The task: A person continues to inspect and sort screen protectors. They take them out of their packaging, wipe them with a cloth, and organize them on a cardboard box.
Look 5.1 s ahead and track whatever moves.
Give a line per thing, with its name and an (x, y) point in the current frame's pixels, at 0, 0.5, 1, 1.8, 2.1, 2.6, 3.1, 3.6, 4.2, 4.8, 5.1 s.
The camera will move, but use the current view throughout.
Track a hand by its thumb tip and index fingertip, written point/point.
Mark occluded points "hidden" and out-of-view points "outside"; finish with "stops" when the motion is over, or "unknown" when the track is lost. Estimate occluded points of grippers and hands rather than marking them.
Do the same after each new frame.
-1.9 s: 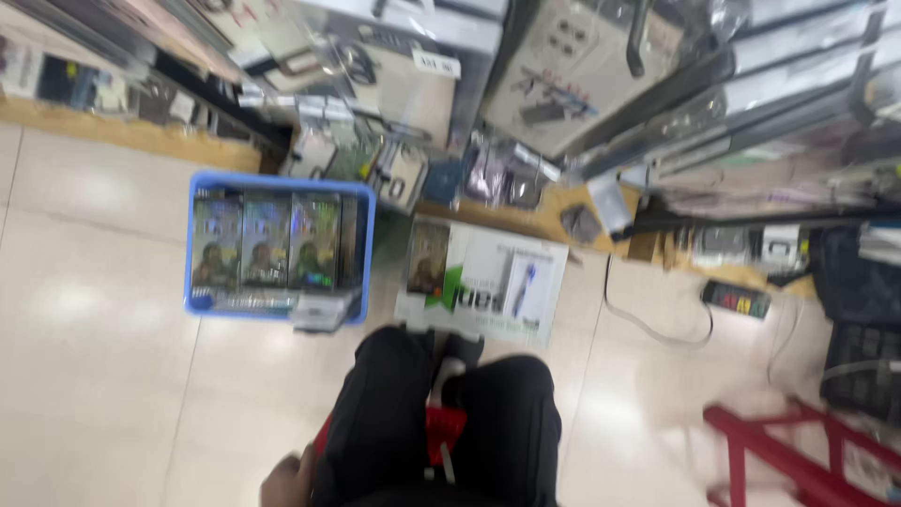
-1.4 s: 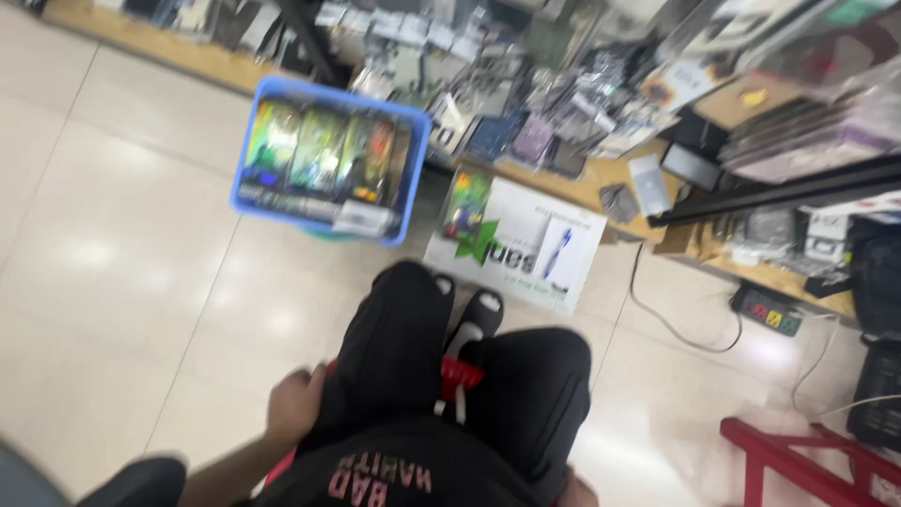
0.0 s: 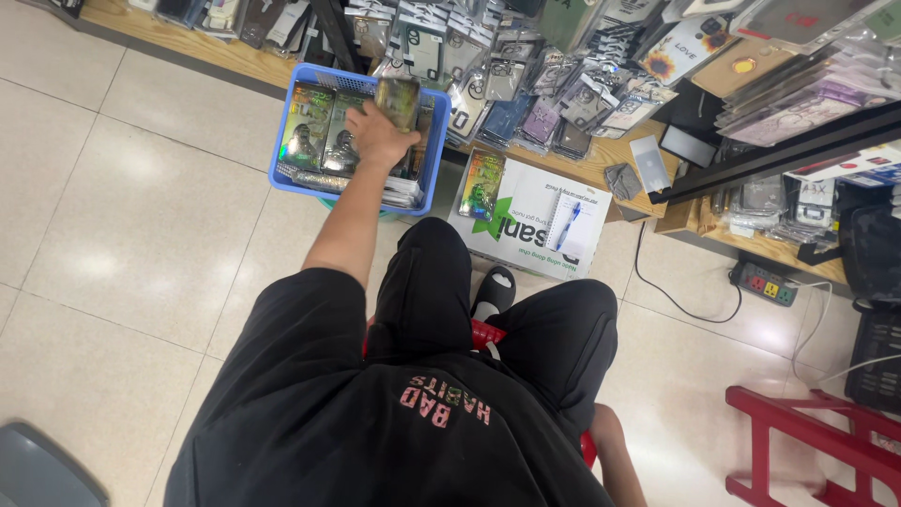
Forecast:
holographic screen protector box: (396, 110) (540, 249) (521, 330) (528, 328) (524, 327) (527, 304) (509, 296) (493, 284) (452, 216) (509, 252) (526, 220)
stack of white-sleeved screen protectors: hidden hidden hidden hidden hidden hidden hidden (531, 292) (618, 286) (609, 289) (603, 285)
left hand: (425, 142)/(377, 112) (509, 288)/(515, 219) (487, 356)/(506, 297) (487, 359)/(515, 300) (488, 356)/(514, 301) (491, 321)/(516, 279) (469, 320)/(499, 272) (450, 307)/(478, 256) (447, 279)/(421, 212) (499, 283)/(500, 242) (538, 256)/(507, 233)
right hand: (584, 412)/(580, 421) (630, 307)/(635, 297) (545, 319)/(544, 295) (550, 308)/(552, 301) (533, 291)/(520, 295) (540, 275)/(521, 278) (543, 278)/(541, 273) (516, 296)/(525, 283) (631, 306)/(630, 300) (625, 309)/(621, 296) (619, 306)/(618, 294)

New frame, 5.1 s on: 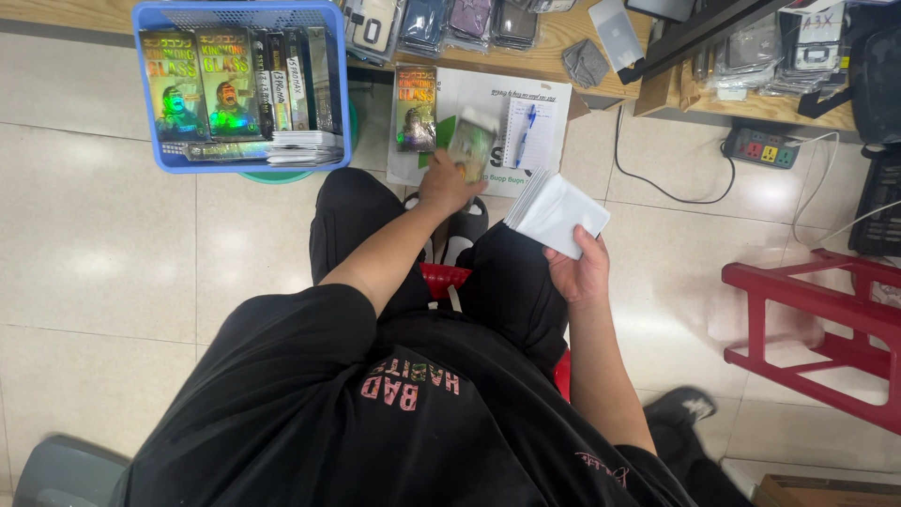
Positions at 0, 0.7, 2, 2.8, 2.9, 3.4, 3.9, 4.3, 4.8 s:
holographic screen protector box: (470, 148) (469, 112) stops
stack of white-sleeved screen protectors: (558, 214) (537, 222) (414, 175) (419, 120) stops
white protective sleeve: hidden hidden hidden hidden hidden (442, 130) (446, 222) (433, 272) (458, 234)
left hand: (489, 189)/(450, 169) (480, 163)/(472, 175) (420, 208)/(393, 168) (412, 188)/(405, 183) (412, 189)/(404, 184) (411, 186)/(401, 181) (467, 219)/(462, 213) (459, 290)/(456, 269) (422, 230)/(428, 222)
right hand: (579, 234)/(578, 218) (558, 242)/(563, 222) (429, 220)/(427, 210) (426, 146)/(448, 151) (428, 147)/(446, 151) (456, 159)/(458, 158) (459, 248)/(457, 248) (472, 246)/(473, 239) (512, 224)/(510, 225)

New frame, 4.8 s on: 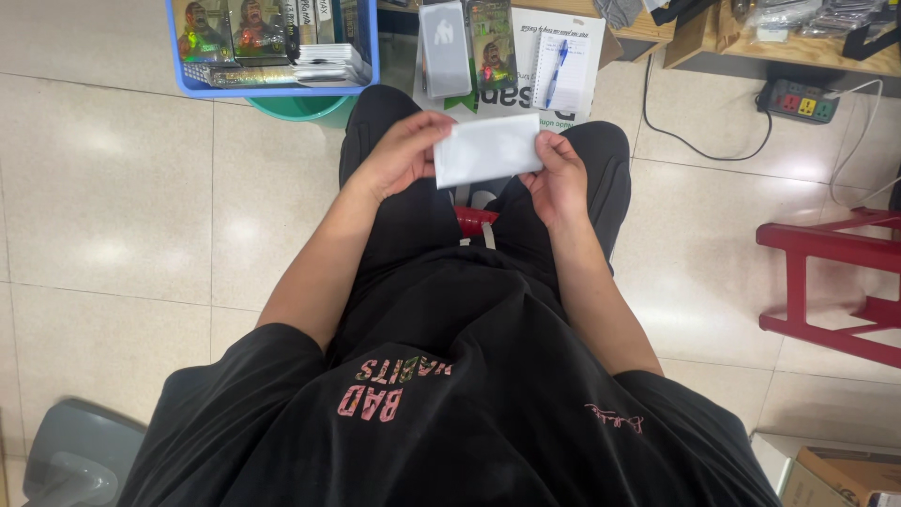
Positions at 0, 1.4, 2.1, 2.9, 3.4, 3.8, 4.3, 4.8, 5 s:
white protective sleeve: (489, 151) (470, 135) (469, 135) (469, 133) (467, 137) (466, 139) (472, 124) (460, 124) (446, 118)
left hand: (453, 137)/(458, 132) (417, 101)/(431, 106) (417, 100)/(439, 104) (416, 99)/(440, 102) (411, 99)/(435, 100) (417, 101)/(441, 103) (407, 107)/(442, 81) (406, 94)/(434, 80) (393, 90)/(419, 72)
right hand: (545, 144)/(542, 146) (523, 169)/(525, 144) (526, 152)/(518, 140) (517, 159)/(528, 139) (515, 162)/(528, 148) (505, 168)/(499, 149) (521, 154)/(519, 146) (519, 155)/(523, 168) (522, 152)/(527, 161)

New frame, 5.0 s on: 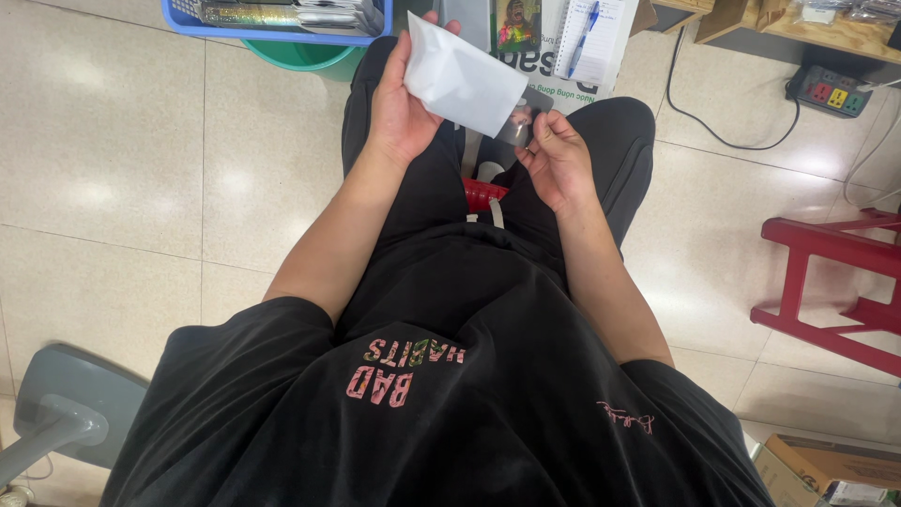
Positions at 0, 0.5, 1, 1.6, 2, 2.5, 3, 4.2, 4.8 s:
white protective sleeve: (463, 79) (477, 73) (487, 85) (491, 86) (493, 87) (487, 85) (491, 85) (449, 51) (434, 26)
black printed screen protector: (525, 115) (545, 109) (545, 113) (547, 112) (550, 109) (547, 110) (551, 109) (478, 129) (535, 61)
left hand: (408, 41)/(437, 23) (440, 59)/(461, 58) (442, 58)/(457, 53) (446, 57)/(461, 61) (465, 70)/(465, 59) (434, 52)/(454, 37) (454, 63)/(464, 60) (413, 26)/(483, 23) (391, 6)/outside
right hand: (542, 123)/(547, 134) (556, 116)/(556, 116) (554, 117)/(555, 112) (555, 116)/(555, 113) (555, 116)/(559, 113) (555, 114)/(553, 113) (552, 116)/(553, 115) (486, 160)/(498, 146) (525, 135)/(545, 131)

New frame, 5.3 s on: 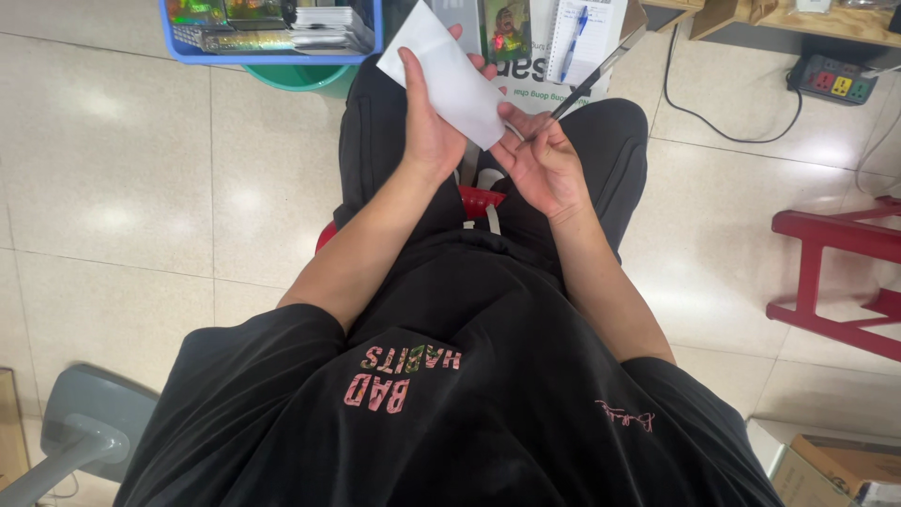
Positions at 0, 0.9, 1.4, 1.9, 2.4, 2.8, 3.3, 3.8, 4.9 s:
white protective sleeve: (446, 77) (495, 104) (496, 108) (498, 115) (483, 107) (493, 105) (486, 106) (487, 116) (501, 90)
black printed screen protector: (591, 82) (597, 81) (594, 80) (570, 76) (555, 77) (573, 74) (559, 74) (552, 74) (577, 67)
left hand: (400, 61)/(462, 35) (478, 100)/(516, 98) (492, 105)/(530, 123) (477, 90)/(513, 103) (434, 77)/(472, 58) (462, 84)/(481, 78) (494, 95)/(489, 83) (488, 92)/(495, 98) (435, 71)/(463, 65)
right hand: (543, 140)/(538, 145) (554, 142)/(552, 155) (554, 138)/(548, 130) (539, 136)/(539, 131) (528, 139)/(527, 133) (546, 129)/(542, 125) (536, 131)/(530, 130) (534, 133)/(529, 129) (551, 124)/(551, 118)

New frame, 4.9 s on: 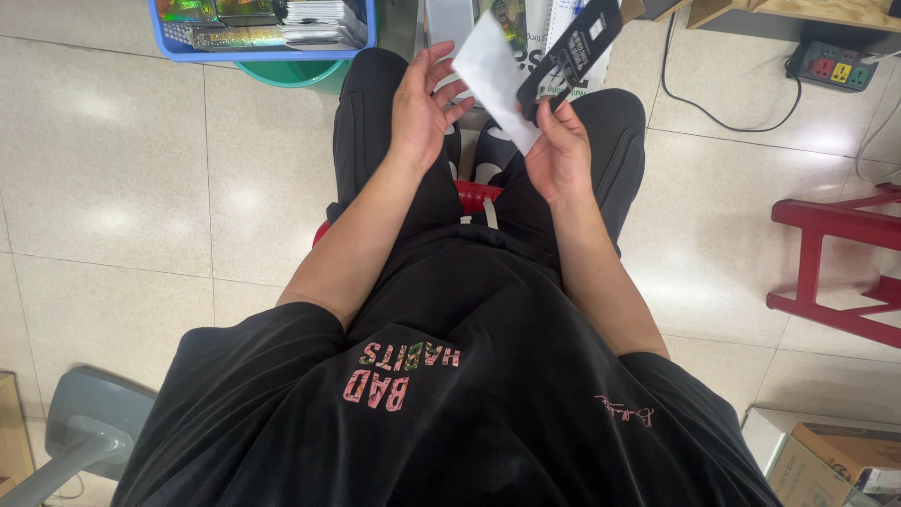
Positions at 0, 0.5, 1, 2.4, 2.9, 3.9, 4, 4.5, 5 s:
white protective sleeve: (494, 80) (484, 78) (482, 101) (481, 79) (476, 82) (473, 71) (470, 68) (460, 70) (467, 62)
black printed screen protector: (570, 55) (546, 61) (555, 60) (588, 54) (554, 62) (526, 68) (528, 68) (545, 65) (572, 57)
left hand: (426, 62)/(454, 55) (456, 79)/(488, 80) (492, 96)/(490, 91) (434, 65)/(459, 65) (435, 64)/(461, 69) (493, 101)/(486, 88) (489, 91)/(501, 101) (431, 65)/(459, 68) (472, 78)/(478, 68)
right hand: (545, 114)/(545, 108) (522, 124)/(523, 115) (532, 122)/(524, 102) (558, 106)/(559, 94) (534, 123)/(536, 119) (513, 133)/(507, 123) (514, 131)/(507, 111) (524, 123)/(522, 108) (546, 110)/(545, 102)

